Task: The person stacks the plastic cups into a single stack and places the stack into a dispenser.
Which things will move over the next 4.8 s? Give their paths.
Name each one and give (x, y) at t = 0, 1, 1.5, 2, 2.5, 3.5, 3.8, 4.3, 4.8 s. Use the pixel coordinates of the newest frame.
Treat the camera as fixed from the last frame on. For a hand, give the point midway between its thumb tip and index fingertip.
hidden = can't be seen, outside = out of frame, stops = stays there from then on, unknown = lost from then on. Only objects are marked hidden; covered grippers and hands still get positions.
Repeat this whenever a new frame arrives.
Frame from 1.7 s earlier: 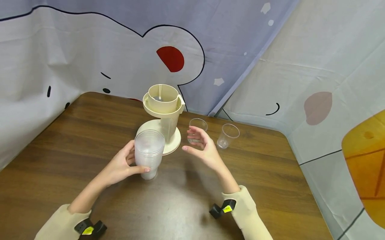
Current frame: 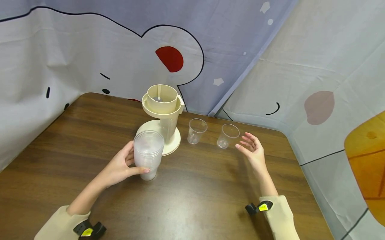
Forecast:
clear plastic cup: (227, 135) (227, 135) (227, 136) (227, 135) (226, 136) (230, 134) (229, 133) (223, 133) (215, 132)
right hand: (240, 139) (232, 137) (229, 135) (227, 133) (227, 133) (230, 131) (230, 130) (223, 129) (215, 128)

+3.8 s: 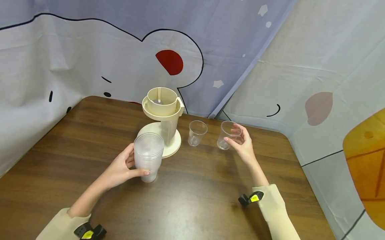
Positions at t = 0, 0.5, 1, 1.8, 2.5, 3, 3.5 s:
clear plastic cup: (228, 135) (222, 134) (214, 133) (198, 131) (187, 127) (183, 123) hidden
right hand: (229, 131) (223, 130) (215, 129) (200, 126) (189, 123) (185, 117) unknown

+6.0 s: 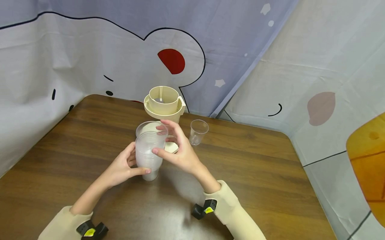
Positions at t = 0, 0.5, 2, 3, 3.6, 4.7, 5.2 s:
right hand: (158, 135) (157, 138) (157, 140) (181, 136) (195, 129) (205, 127) (201, 129)

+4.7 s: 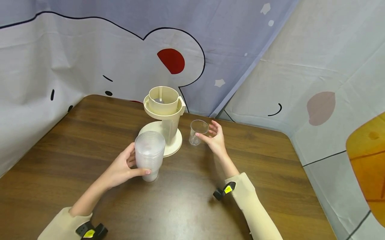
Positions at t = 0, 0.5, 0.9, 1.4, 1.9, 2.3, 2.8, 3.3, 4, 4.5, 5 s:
clear plastic cup: (198, 132) (198, 132) (197, 133) (196, 134) (194, 131) (193, 131) (191, 130) (186, 126) (170, 128) (161, 133) (154, 138)
right hand: (205, 127) (201, 129) (199, 128) (199, 128) (197, 127) (196, 125) (194, 123) (190, 119) (177, 120) (168, 124) (160, 131)

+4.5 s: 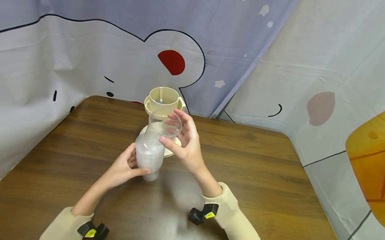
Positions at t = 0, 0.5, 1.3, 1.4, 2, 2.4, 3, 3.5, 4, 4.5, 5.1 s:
clear plastic cup: (161, 131) (154, 136) (151, 143) (151, 143) hidden hidden hidden hidden hidden hidden hidden
right hand: (168, 124) (161, 131) (157, 139) (157, 139) (159, 143) (161, 150) (160, 154) (157, 154) (157, 155) (159, 151) unknown

